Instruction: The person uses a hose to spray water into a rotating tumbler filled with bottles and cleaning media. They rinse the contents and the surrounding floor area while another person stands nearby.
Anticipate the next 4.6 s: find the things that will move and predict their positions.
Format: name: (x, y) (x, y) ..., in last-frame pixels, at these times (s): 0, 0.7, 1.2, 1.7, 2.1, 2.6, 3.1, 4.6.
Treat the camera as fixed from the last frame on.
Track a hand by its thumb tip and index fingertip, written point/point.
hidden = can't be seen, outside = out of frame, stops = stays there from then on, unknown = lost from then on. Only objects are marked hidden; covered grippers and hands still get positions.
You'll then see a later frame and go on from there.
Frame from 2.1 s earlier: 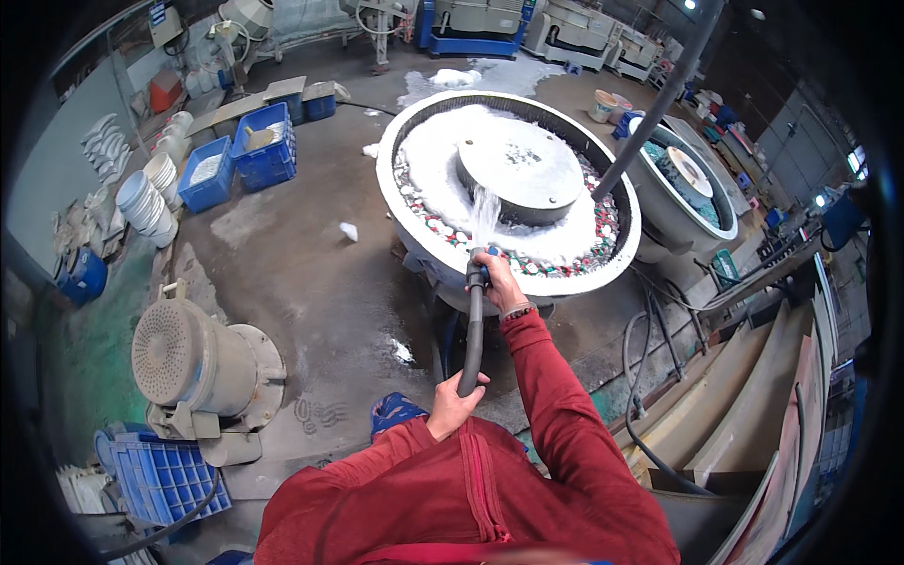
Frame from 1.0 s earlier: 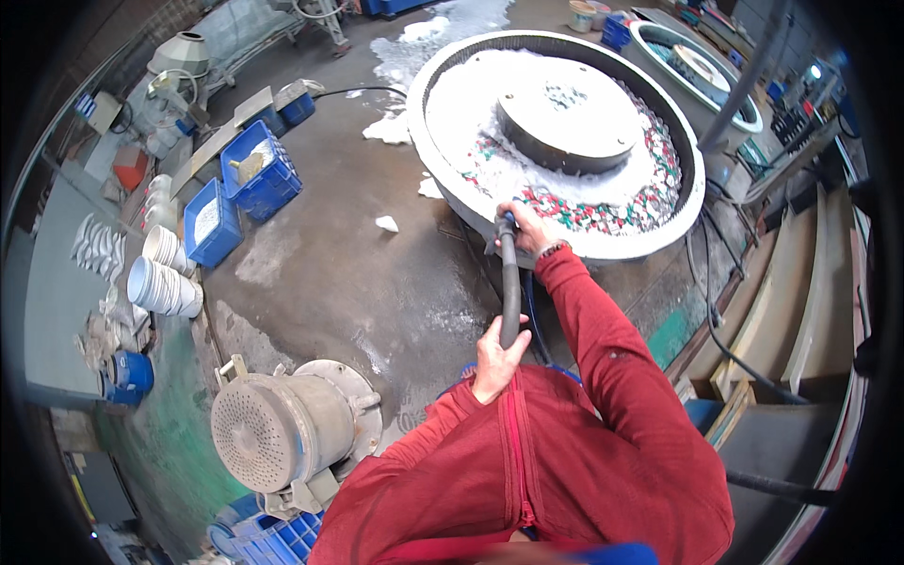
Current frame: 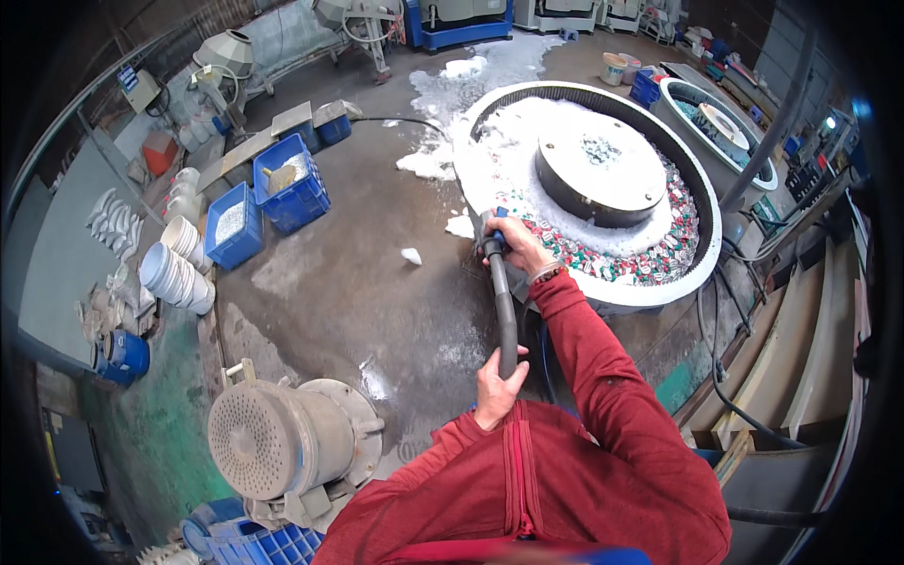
grey water hose with blue valve nozzle: (504, 308) (503, 250) (545, 312) (626, 377) (658, 393) (666, 366) (682, 369) (672, 298)
left hand: (526, 363)/(521, 350) (514, 303)/(497, 273) (560, 360)/(557, 335) (620, 433)/(627, 408) (647, 447)/(652, 434) (648, 423)/(651, 416) (685, 394)/(684, 391) (681, 312)/(672, 310)
right hand: (486, 230)/(486, 229) (498, 174)/(496, 177) (546, 244)/(541, 247) (641, 310)/(635, 304) (682, 332)/(677, 317) (698, 305)/(692, 303) (705, 326)/(693, 325) (677, 422)/(670, 422)

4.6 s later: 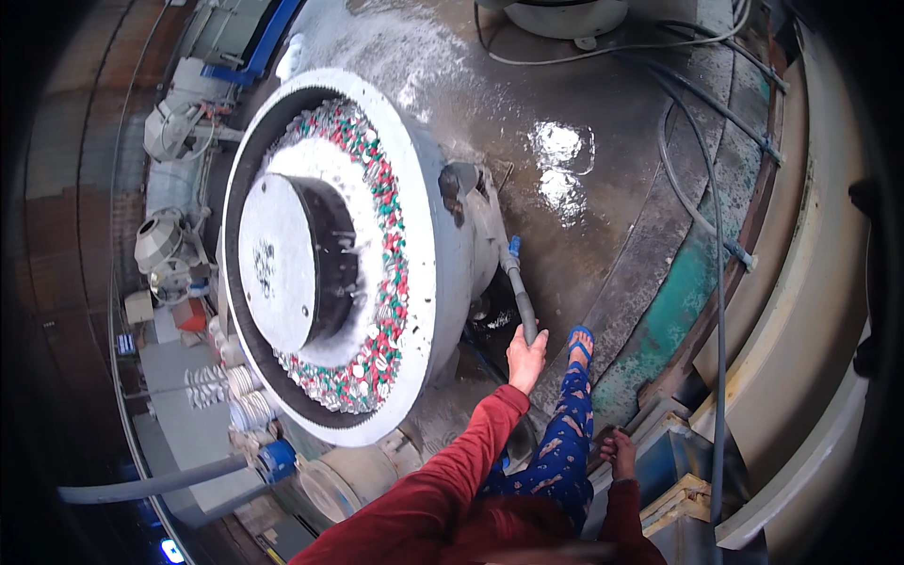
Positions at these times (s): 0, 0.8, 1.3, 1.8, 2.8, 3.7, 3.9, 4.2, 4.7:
grey water hose with blue valve nozzle: (525, 311) (404, 457) (343, 467) (326, 430) (312, 359) (294, 352) (287, 362) (277, 369) (262, 344)
left hand: (543, 334)/(535, 326) (411, 464)/(399, 451) (346, 470)/(349, 465) (330, 433)/(334, 433) (311, 358)/(312, 366) (298, 362)/(298, 349) (290, 367)/(293, 369) (280, 371)/(284, 373) (267, 347)/(269, 352)
right hand: (617, 434)/(612, 430) (562, 427)/(560, 422) (465, 417)/(465, 413) (470, 403)/(472, 400) (371, 447)/(380, 439) (415, 469)/(421, 461) (428, 462)/(431, 459) (431, 444)/(434, 443) (405, 430)/(408, 426)

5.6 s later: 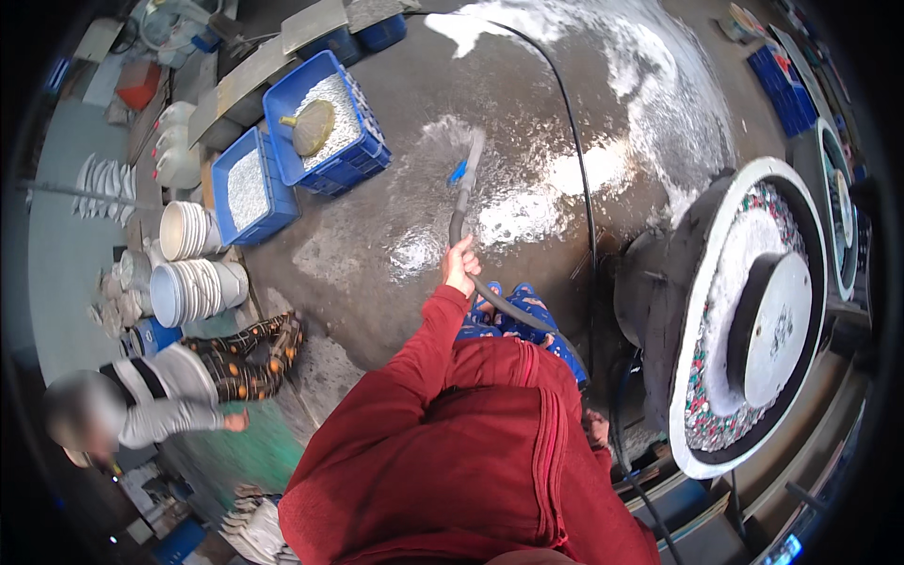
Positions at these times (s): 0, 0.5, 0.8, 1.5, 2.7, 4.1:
grey water hose with blue valve nozzle: (456, 229) (442, 149) (447, 135) (426, 74) (528, 91) (559, 107)
left hand: (467, 237)/(461, 243) (462, 158)/(453, 170) (466, 137)/(456, 147) (441, 73)/(432, 80) (523, 101)/(529, 106) (548, 112)/(560, 119)
right hand: (588, 409)/(585, 407) (586, 406)/(583, 406) (585, 387)/(583, 384) (561, 312)/(559, 309) (535, 281)/(536, 275) (512, 389)/(510, 386)

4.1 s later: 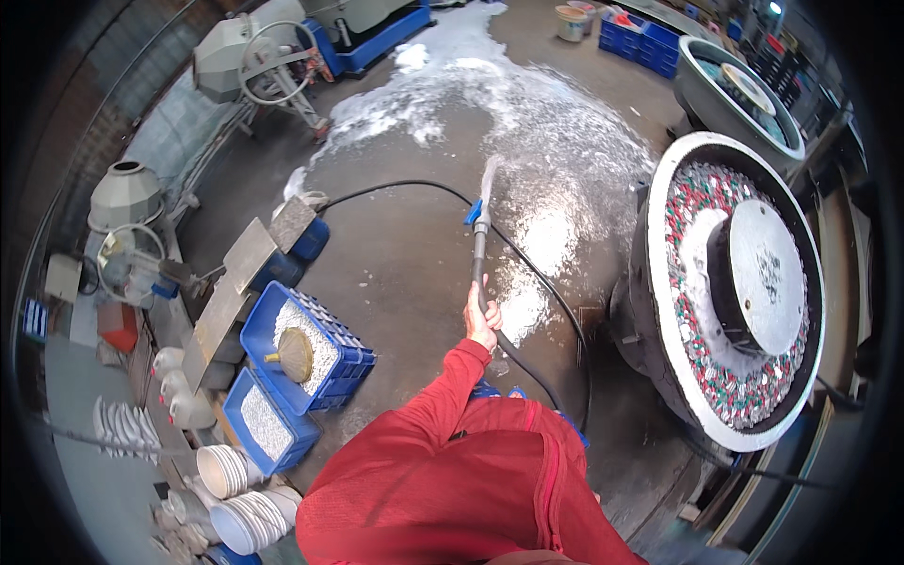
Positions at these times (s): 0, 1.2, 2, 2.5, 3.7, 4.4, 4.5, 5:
grey water hose with blue valve nozzle: (477, 268) (460, 249) (437, 198) (485, 229) (450, 366) (489, 470) (501, 481) (584, 530)
left hand: (471, 282)/(485, 276) (470, 260)/(470, 254) (443, 204)/(444, 197) (492, 238)/(494, 235) (463, 380)/(468, 380) (497, 489)/(502, 481) (511, 499)/(516, 490) (574, 543)/(597, 533)
right hand: (578, 487)/(575, 486) (576, 408)/(578, 409) (563, 369)/(571, 367) (570, 421)/(574, 419) (542, 482)/(546, 472) (535, 507)/(537, 495) (541, 513)/(543, 502) (561, 558)/(560, 552)

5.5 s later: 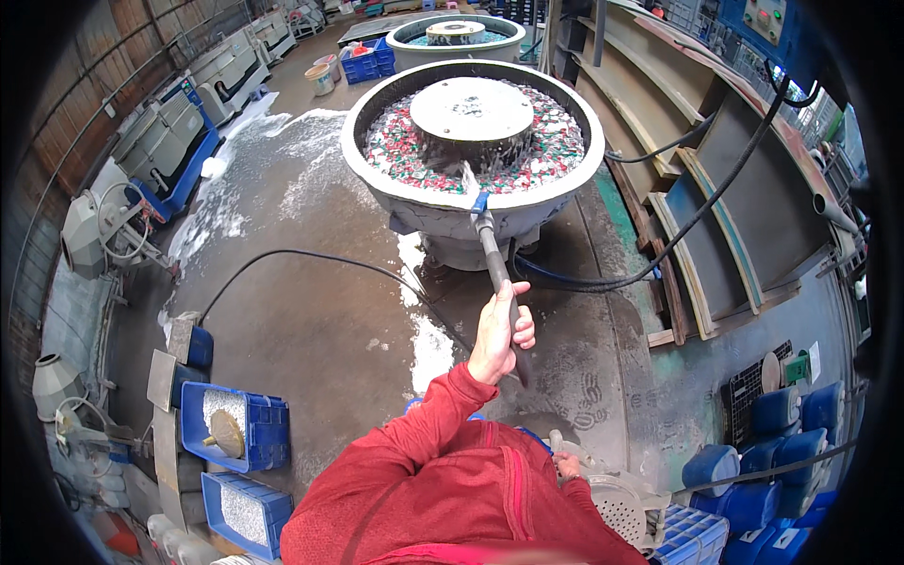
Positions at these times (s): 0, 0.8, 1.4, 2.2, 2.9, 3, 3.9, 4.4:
grey water hose with blue valve nozzle: (497, 271) (530, 208) (592, 193) (603, 207) (583, 200) (585, 189) (594, 240) (637, 187)
left hand: (503, 282)/(527, 286) (523, 190)/(540, 201) (592, 187)/(598, 198) (611, 208)/(612, 216) (589, 204)/(584, 208) (594, 196)/(588, 196) (612, 249)/(592, 249) (661, 194)/(637, 193)
right hand: (557, 462)/(552, 453) (559, 431)/(557, 424) (628, 410)/(624, 408) (650, 398)/(646, 398) (656, 377)/(652, 376) (654, 370)/(650, 369) (673, 316)/(666, 316) (652, 270)/(644, 268)

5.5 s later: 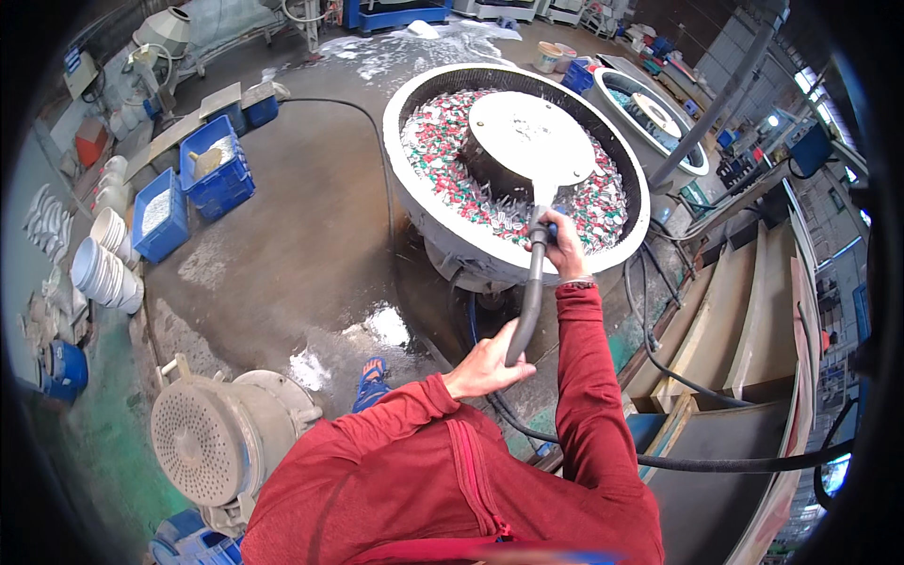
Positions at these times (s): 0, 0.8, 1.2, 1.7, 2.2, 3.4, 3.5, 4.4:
grey water hose with blue valve nozzle: (531, 304) (443, 269) (510, 289) (559, 298) (587, 307) (590, 324) (593, 324) (555, 305)
left hand: (529, 367)/(526, 322) (451, 316)/(450, 300) (501, 334)/(502, 316) (550, 356)/(552, 342) (574, 362)/(577, 348) (574, 375)/(573, 358) (577, 376)/(574, 359) (544, 342)/(543, 307)
right hand: (543, 216)/(537, 217) (449, 197)/(448, 201) (530, 220)/(523, 225) (572, 223)/(564, 222) (602, 239)/(593, 237) (602, 256)/(592, 249) (607, 256)/(597, 248) (565, 248)/(555, 249)

